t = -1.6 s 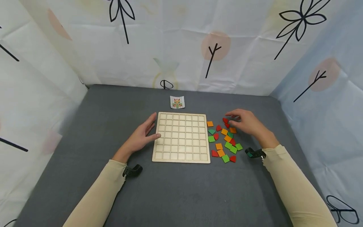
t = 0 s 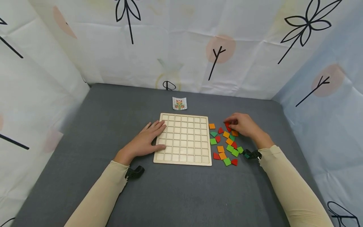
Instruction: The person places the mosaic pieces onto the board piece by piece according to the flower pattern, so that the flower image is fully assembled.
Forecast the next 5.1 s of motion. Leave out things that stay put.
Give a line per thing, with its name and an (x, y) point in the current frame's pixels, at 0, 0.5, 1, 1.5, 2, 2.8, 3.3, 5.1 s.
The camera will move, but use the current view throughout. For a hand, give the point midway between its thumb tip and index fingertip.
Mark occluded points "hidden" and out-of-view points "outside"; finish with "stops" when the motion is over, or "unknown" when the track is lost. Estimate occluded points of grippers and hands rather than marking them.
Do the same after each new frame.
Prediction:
red quarter-circle mosaic piece: (227, 124) (226, 123) (227, 123) (225, 121) (223, 119) (222, 117) (218, 116) (201, 118)
right hand: (226, 125) (225, 124) (226, 124) (225, 123) (222, 121) (221, 120) (218, 118) (200, 120)

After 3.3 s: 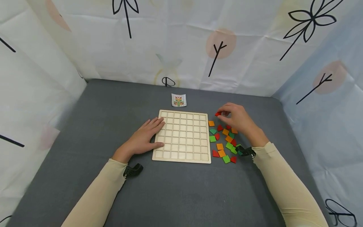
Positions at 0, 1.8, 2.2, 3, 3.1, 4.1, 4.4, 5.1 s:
red quarter-circle mosaic piece: (218, 114) (201, 116) (196, 117) (193, 120) (192, 121) stops
right hand: (218, 116) (200, 118) (196, 118) (191, 121) (191, 121) (188, 123) stops

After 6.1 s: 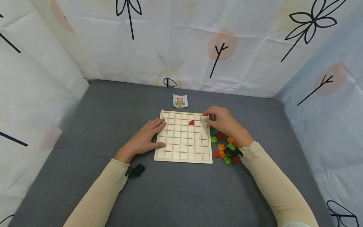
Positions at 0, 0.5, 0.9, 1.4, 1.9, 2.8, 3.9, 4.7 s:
right hand: (204, 119) (210, 118) (215, 117) (224, 118) (231, 120) (230, 128) stops

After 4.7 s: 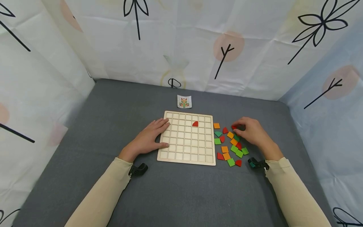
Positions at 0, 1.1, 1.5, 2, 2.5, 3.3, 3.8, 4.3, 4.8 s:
red triangular mosaic piece: (233, 127) (225, 122) (222, 122) (218, 120) (214, 119) (205, 118) (200, 117) (194, 118) (191, 119)
right hand: (233, 129) (224, 125) (220, 124) (217, 123) (213, 121) (203, 120) (198, 119) (192, 120) (189, 122)

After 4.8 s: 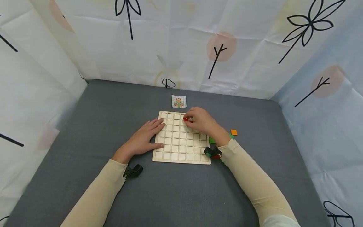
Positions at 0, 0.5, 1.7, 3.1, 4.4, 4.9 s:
right hand: (183, 122) (181, 124) (181, 123) (206, 118) (219, 122) (219, 126)

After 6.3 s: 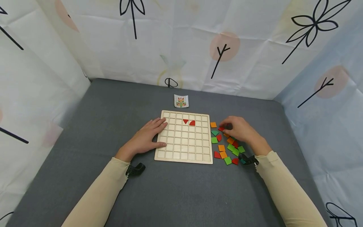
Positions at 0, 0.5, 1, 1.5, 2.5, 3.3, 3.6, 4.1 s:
red quarter-circle mosaic piece: (221, 129) (221, 128) (221, 127) (221, 127) (221, 127) (222, 125) (221, 124) (215, 121)
right hand: (221, 130) (220, 130) (219, 129) (219, 129) (219, 129) (219, 128) (219, 126) (212, 123)

